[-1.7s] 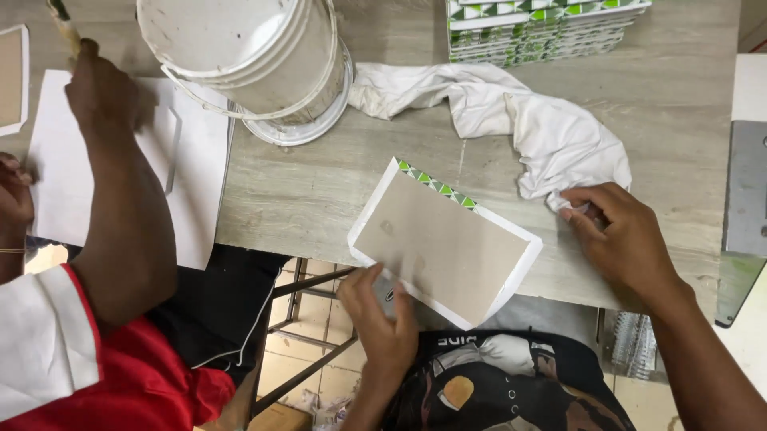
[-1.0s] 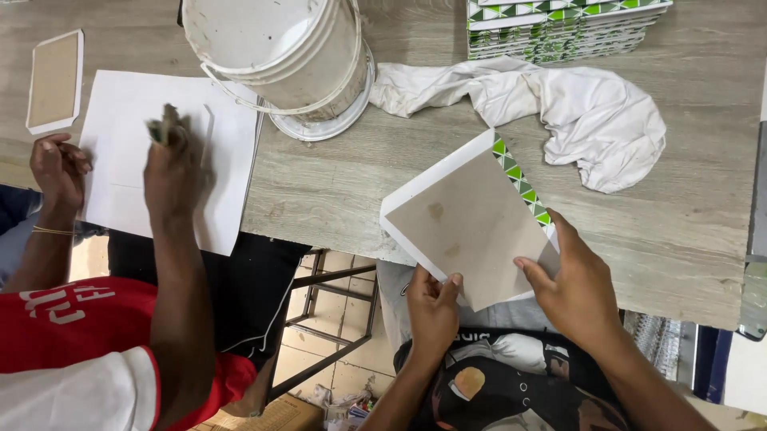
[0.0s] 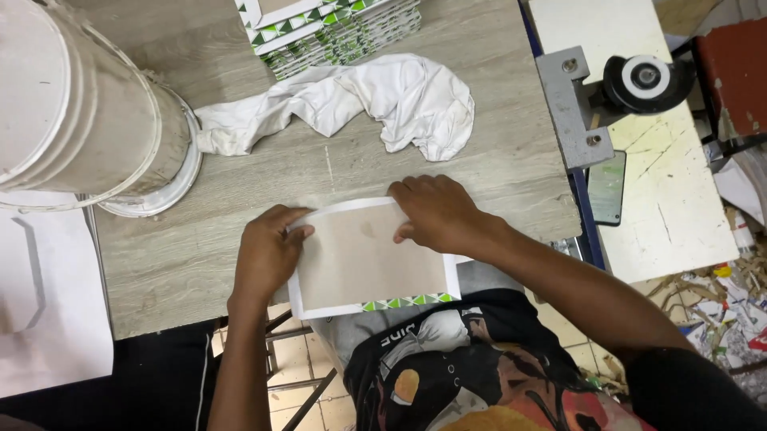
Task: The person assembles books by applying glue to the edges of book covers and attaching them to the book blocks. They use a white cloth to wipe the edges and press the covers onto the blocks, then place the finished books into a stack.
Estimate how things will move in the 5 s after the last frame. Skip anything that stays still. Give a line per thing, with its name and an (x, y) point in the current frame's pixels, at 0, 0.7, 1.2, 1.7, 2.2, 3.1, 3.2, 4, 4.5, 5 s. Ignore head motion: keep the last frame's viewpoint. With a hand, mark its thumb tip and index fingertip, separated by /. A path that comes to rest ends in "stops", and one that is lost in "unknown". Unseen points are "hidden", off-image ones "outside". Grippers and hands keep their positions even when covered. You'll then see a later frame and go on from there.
grey cover board with green and white patterned edges: (369, 255) (362, 239) (359, 245) (359, 243) (358, 241) (356, 242) (357, 243) stops
white cloth: (383, 99) (383, 99) (360, 111) (362, 115) (360, 116) stops
left hand: (309, 226)/(315, 212) (369, 223)/(383, 182) (368, 221)/(383, 198) (367, 218)/(378, 198) (366, 215)/(376, 204) (368, 218)/(374, 203) (367, 219)/(372, 203) (376, 228)/(357, 192) stops
right hand: (397, 233)/(398, 195) (388, 214)/(390, 192) (388, 191)/(383, 191) (390, 198)/(395, 207) (390, 196)/(391, 204) (383, 193)/(387, 205) (374, 194)/(380, 204) (370, 211)/(368, 202) (373, 210)/(369, 201) (387, 200)/(386, 207)

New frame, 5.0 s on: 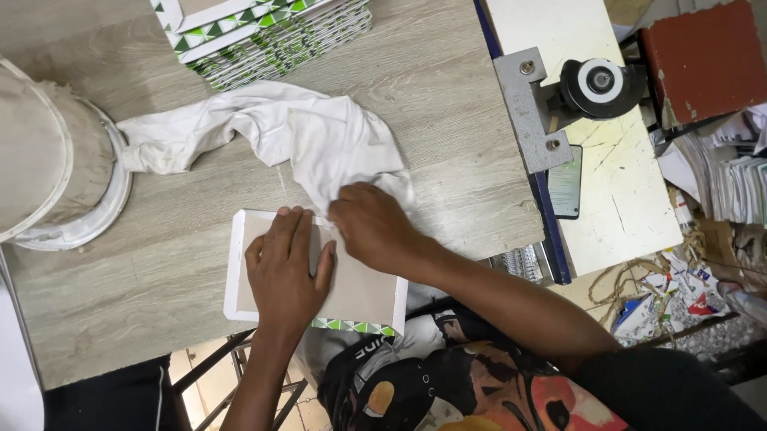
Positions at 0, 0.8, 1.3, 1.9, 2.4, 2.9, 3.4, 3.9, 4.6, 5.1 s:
white cloth: (306, 134) (309, 132) (306, 134) (307, 138) (318, 137) (316, 138) (252, 135) (218, 133) (242, 132) (249, 148)
left hand: (331, 243)/(309, 215) (326, 241)/(309, 216) (320, 242)/(307, 222) (330, 255)/(289, 216) (328, 252)/(290, 214) (318, 247)/(291, 216) (285, 253)/(285, 235) (280, 256)/(285, 238) (283, 257)/(283, 245) (219, 341)/(215, 324)
right hand: (344, 217)/(344, 224) (343, 221)/(340, 221) (334, 231)/(335, 227) (328, 223)/(329, 227) (356, 224)/(355, 229) (366, 222)/(369, 230) (299, 222)/(304, 220) (243, 207)/(252, 215) (254, 219)/(261, 218) (600, 182)/(620, 184)

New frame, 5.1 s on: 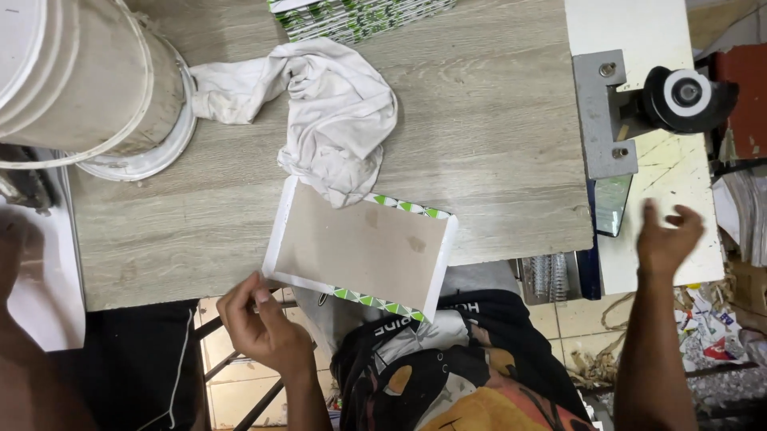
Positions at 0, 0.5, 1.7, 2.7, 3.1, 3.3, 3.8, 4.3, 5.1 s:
grey cover board with green and white patterned edges: (360, 248) (358, 251) (402, 243) (379, 238) (370, 241) (369, 242) (359, 250) (356, 255) (330, 263)
left hand: (260, 292)/(257, 276) (326, 304)/(332, 301) (306, 251)/(347, 210) (297, 247)/(312, 253) (278, 259)/(302, 278) (278, 258)/(300, 278) (268, 263)/(288, 292) (261, 254)/(280, 296) (245, 262)/(252, 294)
right hand: (651, 205)/(673, 209) (586, 220)/(621, 225) (479, 221)/(470, 240) (436, 185)/(412, 196) (431, 187)/(399, 178) (427, 187)/(397, 186) (414, 195)/(385, 187) (399, 198)/(407, 231) (675, 186)/(643, 188)

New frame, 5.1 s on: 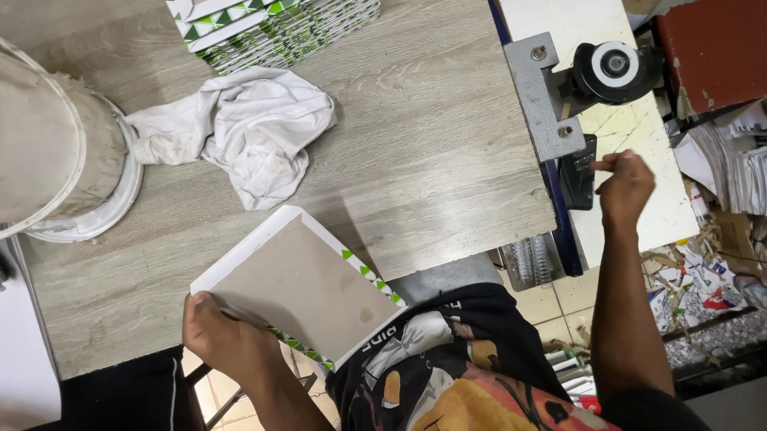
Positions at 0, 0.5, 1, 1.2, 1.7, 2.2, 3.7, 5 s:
grey cover board with green and white patterned edges: (298, 286) (305, 281) (300, 281) (309, 288) (310, 294) (323, 285) (314, 284) (304, 298)
left hand: (209, 300)/(219, 331) (216, 289)/(225, 321) (205, 303)/(220, 331) (215, 306)/(236, 336) (213, 321)/(242, 349) (236, 326)/(277, 343) (219, 304)/(247, 338) (208, 313)/(235, 318)
right hand: (634, 154)/(605, 161) (606, 170)/(588, 173) (542, 240)/(517, 253) (427, 273)/(402, 246) (362, 245)/(353, 265) (361, 210)/(334, 202) (347, 223)/(379, 251) (322, 248)/(353, 273)

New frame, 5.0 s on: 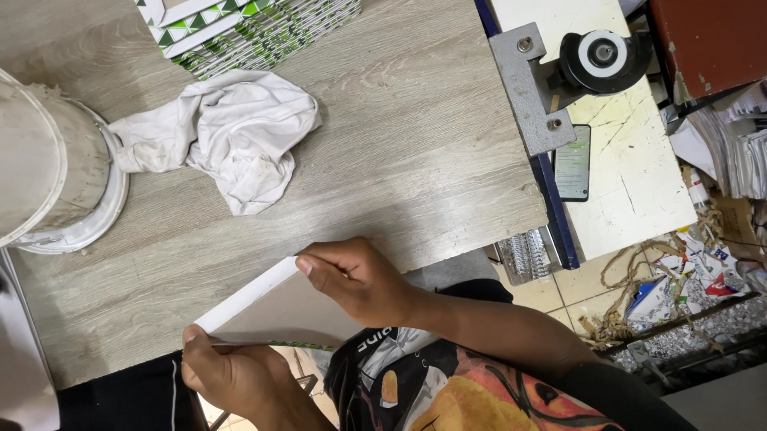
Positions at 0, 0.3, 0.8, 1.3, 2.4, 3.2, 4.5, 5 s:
grey cover board with green and white patterned edges: (288, 311) (297, 294) (331, 283) (297, 280) (259, 292) (239, 291) (270, 288) (242, 296)
white cloth: (241, 132) (241, 132) (241, 132) (241, 132) (266, 142) (251, 123) (202, 136) (247, 134)
left hand: (192, 331)/(221, 334) (191, 309)/(217, 307) (97, 288)/(91, 264) (265, 236)/(242, 208) (264, 260)/(248, 222) (242, 257)/(210, 230) (252, 261)/(239, 246) (224, 267)/(217, 251)
right hand: (301, 263)/(335, 286) (297, 235)/(328, 257) (322, 188)/(335, 194) (295, 226)/(302, 191) (321, 231)/(325, 238) (303, 232)/(273, 209) (212, 223)/(219, 229) (280, 216)/(296, 214)

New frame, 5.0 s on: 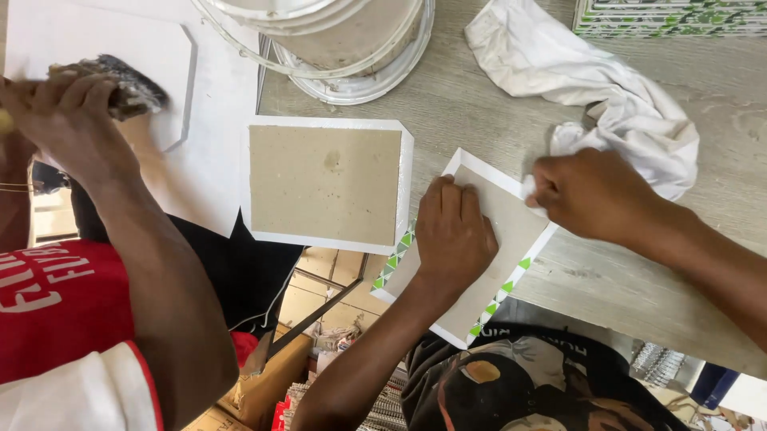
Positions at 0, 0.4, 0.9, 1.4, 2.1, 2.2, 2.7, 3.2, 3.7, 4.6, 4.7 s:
grey cover board with green and white patterned edges: (466, 248) (469, 251) (487, 261) (472, 259) (555, 287) (568, 302) (637, 380) (631, 413) (624, 415) (636, 392) (636, 369)
white cloth: (605, 102) (572, 84) (641, 126) (632, 141) outside stops
left hand: (465, 210)/(470, 191) (461, 209)/(470, 199) (452, 264)/(447, 233) (402, 281)/(406, 287) (456, 293)/(457, 291) (467, 296)/(467, 295) (518, 334)/(535, 337) (562, 339)/(567, 336) (577, 337)/(571, 348) (534, 390)/(561, 348) (539, 370)/(563, 354)
right hand: (533, 191)/(556, 202) (470, 163)/(488, 162) (556, 219)/(589, 226) (550, 258)/(581, 265) (682, 235)/(673, 215) (684, 234)/(713, 289) outside (570, 333)/(569, 339) (574, 344)/(573, 348) (683, 320)/(673, 316) (715, 307)/(710, 307)

